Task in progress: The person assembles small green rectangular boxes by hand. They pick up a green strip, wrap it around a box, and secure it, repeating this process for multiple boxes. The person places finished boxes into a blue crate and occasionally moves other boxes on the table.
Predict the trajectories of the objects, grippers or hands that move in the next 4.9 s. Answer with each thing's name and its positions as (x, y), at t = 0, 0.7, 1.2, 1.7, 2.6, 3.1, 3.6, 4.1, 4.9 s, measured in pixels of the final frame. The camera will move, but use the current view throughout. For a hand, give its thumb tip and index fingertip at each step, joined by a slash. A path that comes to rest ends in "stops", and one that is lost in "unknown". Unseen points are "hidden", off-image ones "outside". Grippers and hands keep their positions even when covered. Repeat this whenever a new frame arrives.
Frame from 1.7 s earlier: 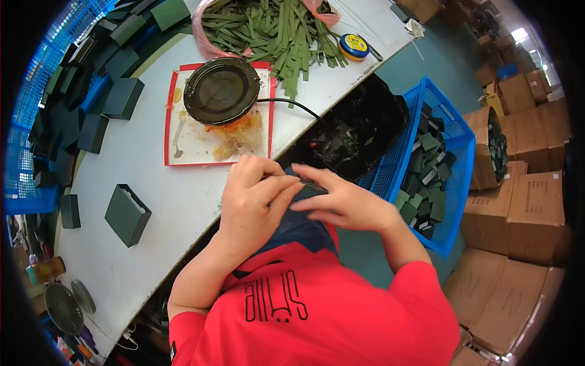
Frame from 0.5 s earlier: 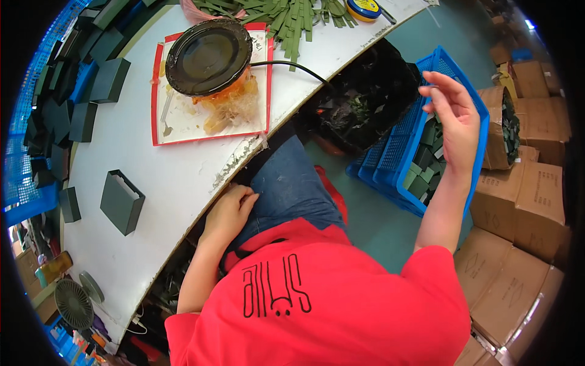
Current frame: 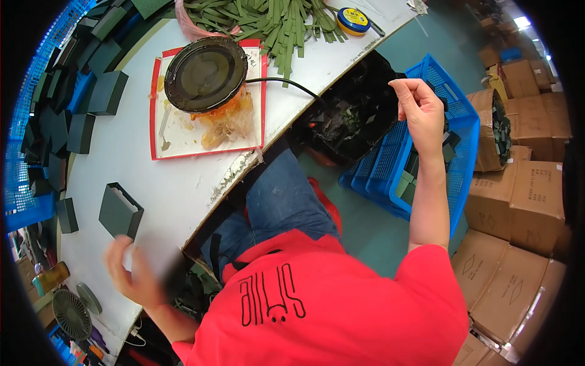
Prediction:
dark green box sleeve: (121, 212) (136, 207) (150, 207) (158, 202) (156, 205) (154, 207) (175, 221) (178, 223) (174, 215)
green ribbon strip: hidden hidden (297, 45) (322, 187) (262, 126) (256, 113) (207, 230) (205, 227) (201, 221)
left hand: (143, 248)/(129, 238) (152, 223)/(118, 195) (172, 229)/(131, 185) (178, 228)/(136, 181) unknown
right hand: (399, 82)/(392, 78) (297, 78)/(291, 75) (306, 45)/(302, 36) (299, 110)/(295, 110) (248, 91)/(253, 100) (253, 114)/(255, 119) (206, 231)/(217, 230) (209, 233)/(223, 232) (230, 241)/(235, 253)

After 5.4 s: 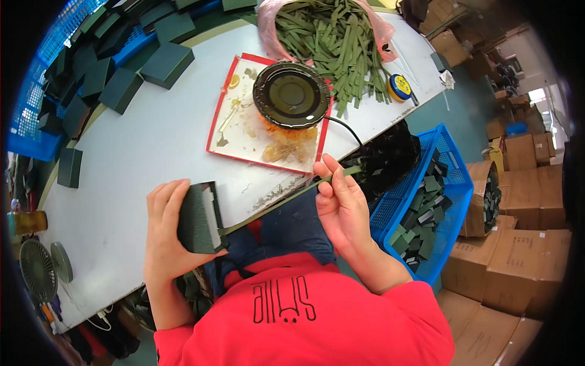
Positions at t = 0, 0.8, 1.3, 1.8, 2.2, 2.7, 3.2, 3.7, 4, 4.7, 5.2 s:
dark green box sleeve: (201, 218) (232, 223) (233, 225) (235, 226) (237, 227) (239, 233) (241, 236) (236, 231) (241, 235) (205, 231) (220, 229)
green ribbon strip: (291, 199) (291, 199) (293, 191) (292, 191) (283, 231) (274, 243) (274, 245) (273, 232) (268, 242) (262, 222) (273, 209)
left hand: (225, 249)/(187, 182) (247, 252)/(227, 185) unknown
right hand: (341, 170)/(323, 157) (328, 138)/(319, 142) (319, 127)/(315, 137) (318, 124)/(319, 137) (292, 187)/(296, 192) (264, 213)/(276, 218) (265, 216)/(282, 225) (268, 200)/(268, 216) (261, 206)/(261, 216) (322, 193)/(310, 204) (252, 252)/(251, 247)

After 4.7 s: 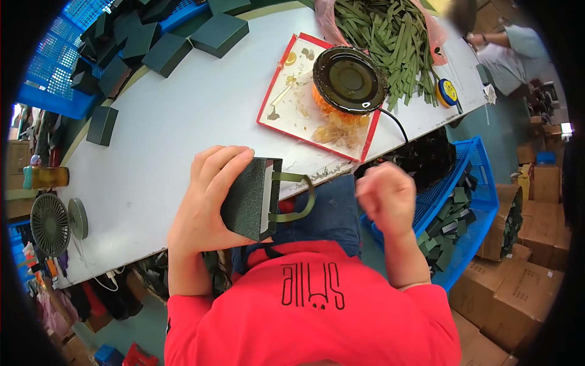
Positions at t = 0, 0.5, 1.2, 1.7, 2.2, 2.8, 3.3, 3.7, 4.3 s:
dark green box sleeve: (250, 199) (267, 200) (187, 171) (193, 158) (195, 162) (194, 156) (195, 154) (200, 151) (201, 156)
green ribbon strip: (312, 198) (321, 188) (206, 100) (166, 124) (182, 141) (202, 161) (207, 161) (211, 153) (204, 156)
green ribbon strip: hidden hidden hidden hidden (418, 91) (435, 102) (415, 171) (398, 173) (383, 129)
left hand: (269, 230)/(255, 153) (277, 237)/(270, 162) (187, 167)/(168, 140) (169, 165)/(158, 174) (215, 186)/(203, 151) (221, 176)/(191, 133) (226, 172)/(194, 130) (228, 172)/(200, 126) (220, 174)/(197, 126)
right hand: (374, 179)/(360, 189) (294, 228)/(292, 224) (419, 107)/(414, 106) (412, 95)/(417, 104) (413, 95)/(413, 100) (434, 113)/(439, 119) (420, 189)/(418, 182) (392, 177)/(390, 170) (389, 129)/(380, 133)

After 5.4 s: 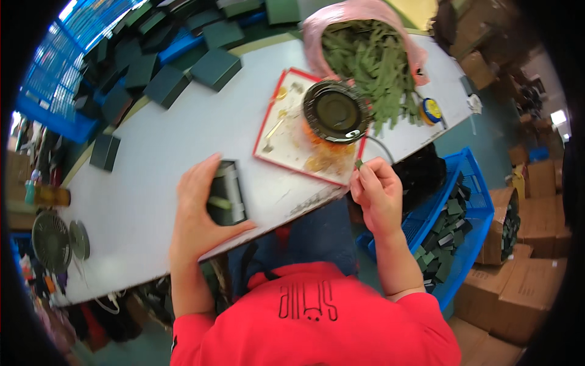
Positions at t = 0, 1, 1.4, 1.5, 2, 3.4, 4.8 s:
dark green box sleeve: (226, 193) (273, 221) (273, 214) (273, 213) (273, 210) (282, 215) (269, 216)
green ribbon strip: (218, 201) (270, 228) (275, 224) (276, 224) (278, 222) (284, 227) (261, 226)
green ribbon strip: (358, 167) (291, 233) hidden hidden hidden (323, 216) (332, 197)
left hand: (249, 223)/(218, 157) (288, 251)/(286, 180) (291, 245)/(290, 177) (294, 245)/(291, 178) (295, 242)/(289, 176) (305, 246)/(292, 181) (287, 246)/(272, 184)
right hand: (357, 172)/(356, 177) (283, 233)/(295, 241) (289, 229)/(296, 240) (291, 227)/(298, 238) (293, 223)/(297, 231) (339, 209)/(328, 203) (363, 145)/(357, 149)

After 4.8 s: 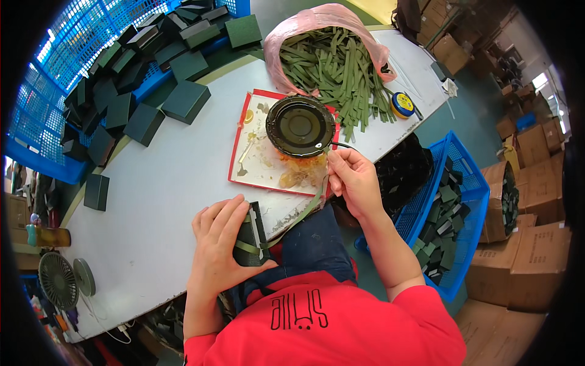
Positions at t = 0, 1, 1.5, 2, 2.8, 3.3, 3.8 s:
dark green box sleeve: (250, 236) (242, 236) (244, 246) (249, 250) (241, 256) (220, 259) (162, 255)
green ribbon strip: (243, 246) (235, 246) (236, 253) (248, 258) (243, 266) (218, 270) (162, 262)
green ribbon strip: (308, 210) (290, 233) (279, 251) (276, 254) (271, 258) (256, 250) (223, 230)
left hand: (272, 261)/(246, 206) (275, 266)/(244, 198) (279, 274)/(256, 202) (277, 277)/(271, 212) (283, 273)/(276, 210) (272, 272)/(249, 206) (235, 257)/(171, 196)
right hand: (332, 153)/(328, 159) (309, 198)/(312, 201) (275, 221)/(282, 224) (277, 227)/(288, 231) (280, 220)/(289, 230) (313, 195)/(309, 194) (347, 182)/(349, 185)

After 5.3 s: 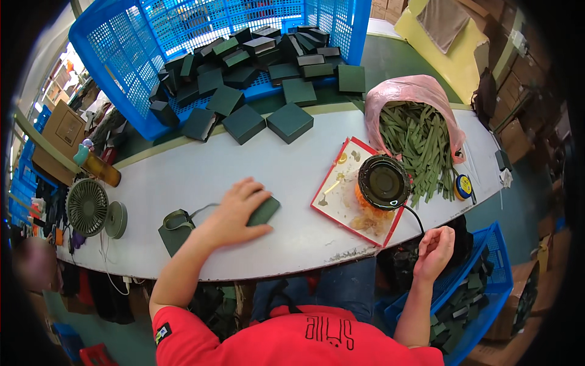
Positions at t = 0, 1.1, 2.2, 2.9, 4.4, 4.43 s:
dark green box sleeve: (260, 210) (268, 212) (268, 212) (268, 212) (285, 220) (286, 220)
left hand: (267, 227)/(266, 194) (345, 277)/(351, 270) (332, 267)/(332, 268) (327, 259)/(330, 251) (284, 244)/(273, 196) (285, 244)/(274, 196)
right hand: (446, 228)/(437, 231) (354, 270)/(356, 273) (369, 259)/(359, 265) (373, 263)/(370, 271) (438, 199)/(440, 200) (438, 200)/(440, 200)

